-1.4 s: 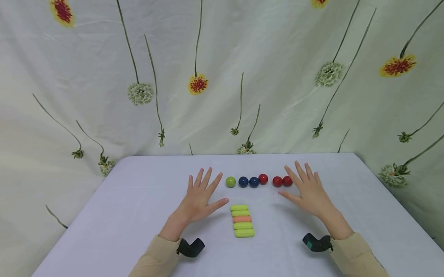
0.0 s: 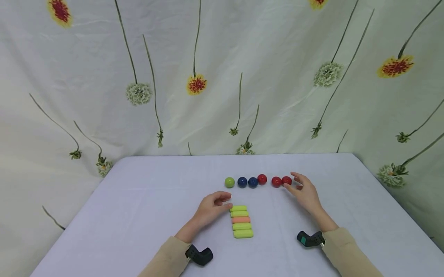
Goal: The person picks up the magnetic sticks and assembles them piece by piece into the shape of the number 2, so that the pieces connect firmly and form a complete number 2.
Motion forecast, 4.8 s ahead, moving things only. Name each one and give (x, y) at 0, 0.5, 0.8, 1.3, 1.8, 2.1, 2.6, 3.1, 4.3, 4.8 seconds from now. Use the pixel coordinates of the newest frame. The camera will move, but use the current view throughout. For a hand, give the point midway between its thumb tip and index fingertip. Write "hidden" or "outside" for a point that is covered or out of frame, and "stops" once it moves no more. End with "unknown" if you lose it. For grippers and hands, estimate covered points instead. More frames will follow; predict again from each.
yellow-green magnetic stick: (239, 209) (239, 207) (237, 205) (236, 203) (241, 196) (250, 192) (259, 191) (257, 193) (260, 200) (262, 200)
red magnetic ball: (287, 182) (287, 181) (287, 181) (291, 181) (292, 181) (288, 183) (284, 186) (279, 192) (276, 199) (275, 199)
left hand: (223, 199) (227, 204) (226, 203) (224, 200) (229, 194) (236, 190) (246, 188) (242, 190) (247, 196) (247, 197)
right hand: (279, 178) (278, 180) (278, 179) (283, 178) (284, 178) (279, 180) (275, 183) (270, 189) (265, 197) (264, 198)

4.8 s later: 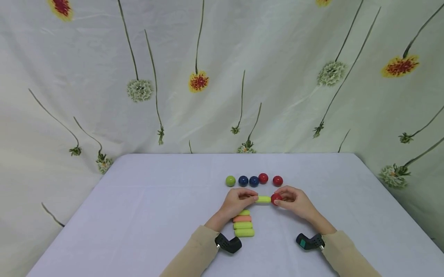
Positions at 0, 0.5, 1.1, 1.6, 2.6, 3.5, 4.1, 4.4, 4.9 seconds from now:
left hand: (249, 196) (249, 196) (248, 196) (248, 195) (226, 176) (222, 177) stops

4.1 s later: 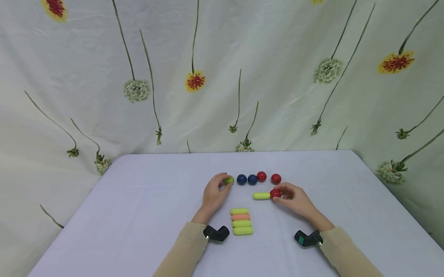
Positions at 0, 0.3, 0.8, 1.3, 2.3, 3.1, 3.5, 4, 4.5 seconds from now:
green magnetic ball: (229, 180) (228, 180) (228, 180) (229, 182) (241, 190) (245, 194) stops
left hand: (223, 180) (220, 180) (220, 179) (221, 181) (233, 190) (237, 193) stops

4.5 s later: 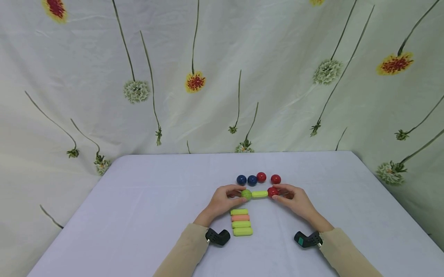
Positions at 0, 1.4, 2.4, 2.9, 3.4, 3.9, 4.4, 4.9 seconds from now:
right hand: (264, 191) (264, 189) (244, 200) (238, 204) (234, 207) (233, 209) (234, 208) (237, 205)

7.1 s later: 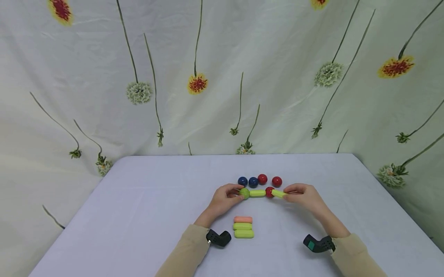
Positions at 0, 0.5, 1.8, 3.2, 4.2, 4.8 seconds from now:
yellow-green magnetic stick: (280, 194) (282, 195) (282, 195) (276, 203) stops
right hand: (274, 192) (277, 194) (276, 195) (267, 201) stops

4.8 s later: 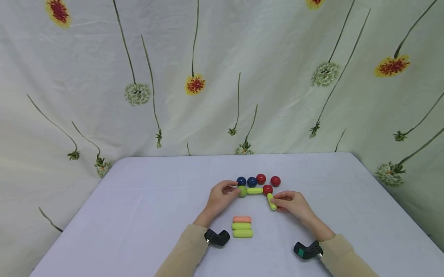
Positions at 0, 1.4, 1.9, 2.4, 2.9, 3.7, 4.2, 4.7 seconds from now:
blue magnetic ball: (241, 182) (242, 182) (240, 181) (236, 181) (236, 182) (237, 177) (250, 181) (261, 188)
left hand: (230, 187) (235, 180) (232, 178) (228, 179) (227, 180) (228, 174) (241, 178) (252, 186)

